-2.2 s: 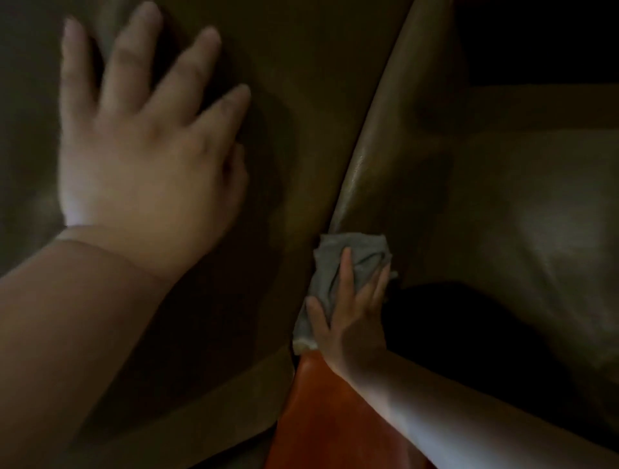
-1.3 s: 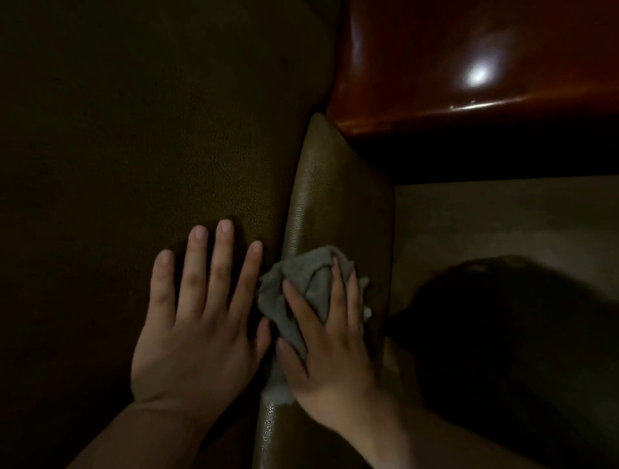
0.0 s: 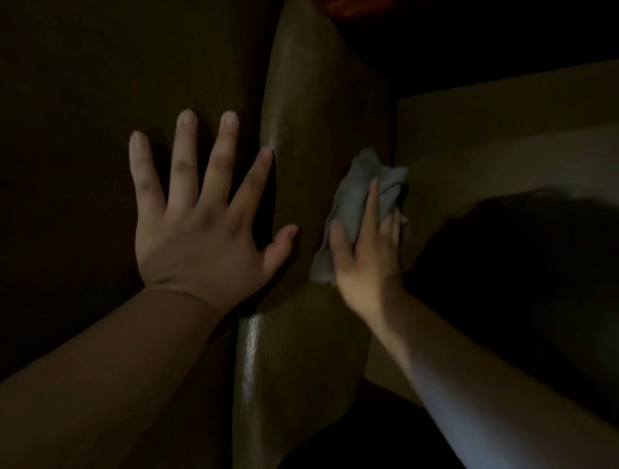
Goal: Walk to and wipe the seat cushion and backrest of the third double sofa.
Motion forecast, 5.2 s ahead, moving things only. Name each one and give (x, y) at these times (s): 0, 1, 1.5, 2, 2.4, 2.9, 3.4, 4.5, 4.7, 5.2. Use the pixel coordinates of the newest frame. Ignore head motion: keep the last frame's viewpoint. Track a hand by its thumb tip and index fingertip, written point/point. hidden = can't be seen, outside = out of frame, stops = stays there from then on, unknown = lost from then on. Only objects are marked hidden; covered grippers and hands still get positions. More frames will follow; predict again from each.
gray cleaning cloth: (363, 205) (319, 385) (337, 351) (355, 212) (317, 68) (345, 189) outside hidden hidden hidden
left hand: (292, 224)/(258, 145) (293, 223)/(259, 140) (302, 220)/(269, 135) (287, 221)/(264, 144) (279, 224)/(259, 148) (285, 221)/(259, 147) (299, 227)/(263, 141) unknown
right hand: (333, 222)/(375, 180) (284, 399)/(342, 347) (301, 366)/(360, 311) (326, 223)/(376, 177) (283, 78)/(343, 46) (347, 228)/(333, 171) outside unknown

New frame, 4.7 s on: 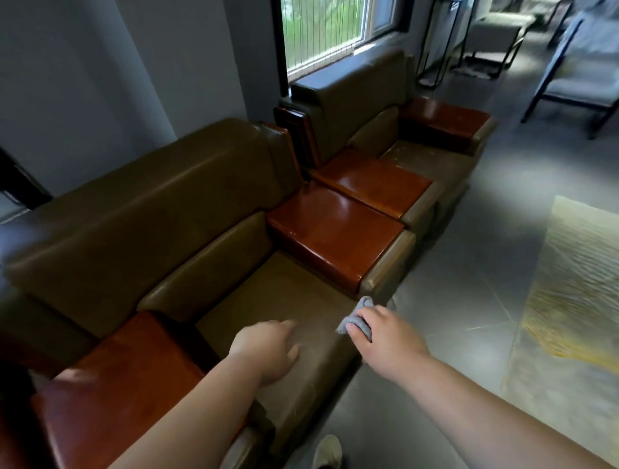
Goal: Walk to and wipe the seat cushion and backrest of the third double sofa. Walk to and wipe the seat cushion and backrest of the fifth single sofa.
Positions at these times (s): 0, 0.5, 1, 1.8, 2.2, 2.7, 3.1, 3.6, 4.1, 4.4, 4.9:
gray cleaning cloth: (357, 320) (544, 376) outside (586, 178) (568, 149) (536, 120) (500, 111) (444, 152) (419, 181) (424, 177) (435, 173)
left hand: (302, 340)/(296, 313) (457, 387)/(445, 357) (561, 321)/(536, 307) (510, 174)/(497, 174) (513, 150)/(501, 152) (499, 130)/(487, 132) (461, 127)/(450, 131) (420, 161)/(406, 160) (415, 176)/(402, 170) stops
right hand: (347, 320)/(352, 316) (538, 375)/(532, 385) outside (582, 175)/(571, 182) (565, 144)/(562, 151) (537, 115)/(533, 124) (501, 106)/(498, 116) (446, 148)/(441, 154) (421, 186)/(414, 181) (428, 182)/(421, 177) (434, 178)/(431, 172)

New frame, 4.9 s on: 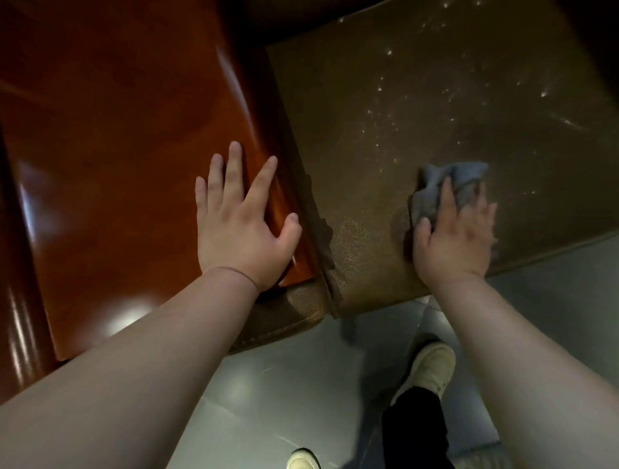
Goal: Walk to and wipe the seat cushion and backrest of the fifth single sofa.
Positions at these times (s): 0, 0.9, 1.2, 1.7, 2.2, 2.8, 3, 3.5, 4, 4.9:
gray cleaning cloth: (447, 198) (472, 171) (386, 232) (490, 179) (507, 170) (586, 75) (478, 117) (439, 116) (351, 144) (323, 151)
left hand: (295, 210)/(268, 154) (289, 213)/(267, 159) (287, 207)/(269, 156) (444, 181)/(420, 137) (428, 203)/(411, 160) (428, 203)/(413, 158) (427, 210)/(412, 162) (401, 174)/(397, 143) (292, 123)/(285, 131) (262, 101)/(218, 51)
right hand: (423, 217)/(447, 181) (448, 196)/(471, 163) (387, 261)/(380, 222) (469, 203)/(468, 166) (497, 194)/(491, 159) (562, 89)/(590, 65) (463, 140)/(467, 101) (417, 137)/(424, 99) (338, 170)/(338, 132) (298, 183)/(290, 158)

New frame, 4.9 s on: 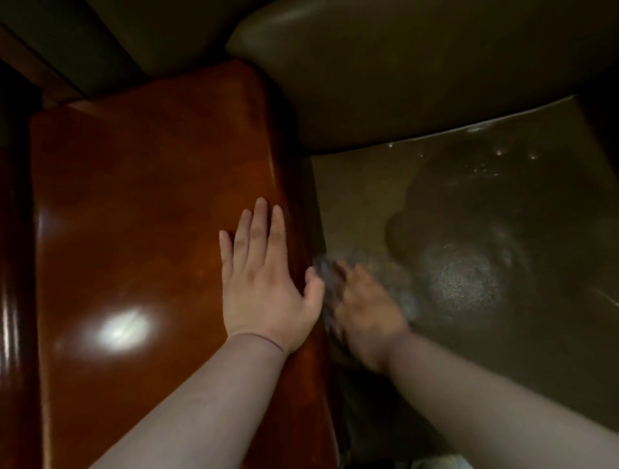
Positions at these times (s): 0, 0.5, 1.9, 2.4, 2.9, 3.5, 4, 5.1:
gray cleaning cloth: (358, 282) (339, 213) (372, 171) (410, 176) (473, 154) (554, 137) (579, 105) (560, 107)
left hand: (311, 266)/(273, 206) (314, 271)/(282, 214) (310, 262)/(290, 216) (372, 182)/(343, 160) (372, 184)/(343, 161) (394, 171)/(364, 159) (479, 170)/(463, 134) (474, 174)/(460, 137)
right hand: (329, 315)/(322, 279) (328, 256)/(318, 223) (370, 185)/(366, 153) (402, 201)/(391, 171) (473, 167)/(465, 142) (545, 150)/(557, 128) (557, 124)/(575, 106) (546, 112)/(570, 95)

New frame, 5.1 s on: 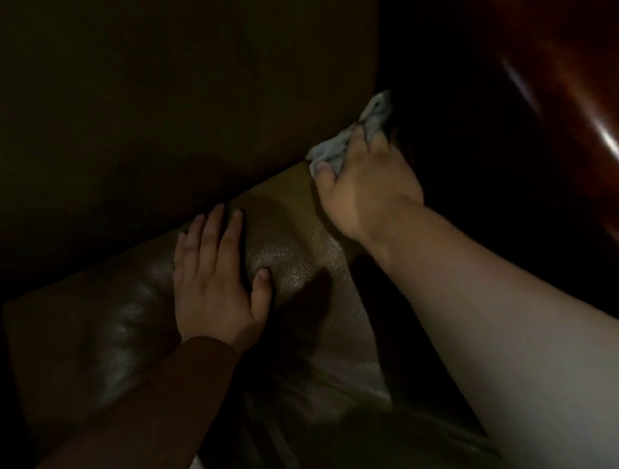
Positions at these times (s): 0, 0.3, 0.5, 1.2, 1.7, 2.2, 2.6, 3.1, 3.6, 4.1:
gray cleaning cloth: (350, 143) (397, 254) (354, 225) (340, 346) (214, 372) (208, 463) outside hidden hidden hidden
left hand: (261, 265)/(231, 214) (265, 262)/(234, 213) (263, 263)/(232, 213) (207, 374)/(187, 312) (104, 468)/(52, 415) outside/(46, 447) outside unknown
right hand: (328, 157)/(362, 123) (393, 284)/(400, 231) (319, 272)/(349, 215) (337, 388)/(345, 324) (218, 431)/(227, 358) outside/(224, 446) outside unknown

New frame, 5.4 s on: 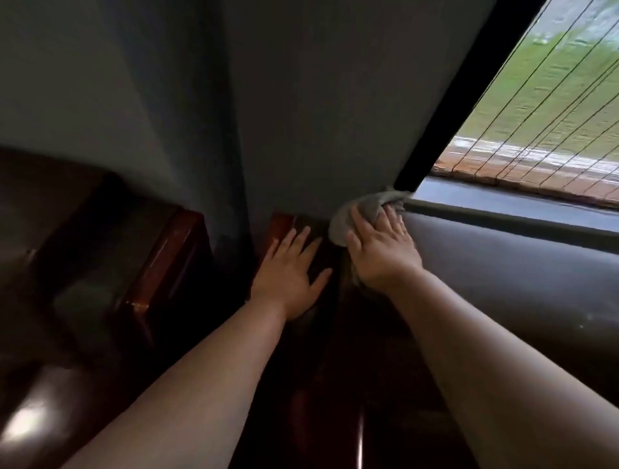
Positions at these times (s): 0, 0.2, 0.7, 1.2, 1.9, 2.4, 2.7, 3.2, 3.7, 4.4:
gray cleaning cloth: (363, 218) (363, 244) (385, 219) (390, 235) (447, 249) (446, 237) (539, 254) outside outside (592, 269)
left hand: (329, 265)/(318, 234) (325, 264)/(319, 230) (321, 266)/(318, 231) (321, 263)/(319, 229) (418, 251)/(405, 221) (418, 258)/(400, 224) (414, 257)/(397, 224) (457, 256)/(427, 222) (544, 279)/(516, 248) (532, 280)/(511, 249)
right hand: (349, 229)/(355, 202) (350, 281)/(350, 244) (367, 231)/(385, 206) (374, 264)/(391, 229) (440, 265)/(445, 237) (439, 253)/(433, 217) (513, 252)/(511, 228) outside/(611, 290) outside (575, 276)/(566, 249)

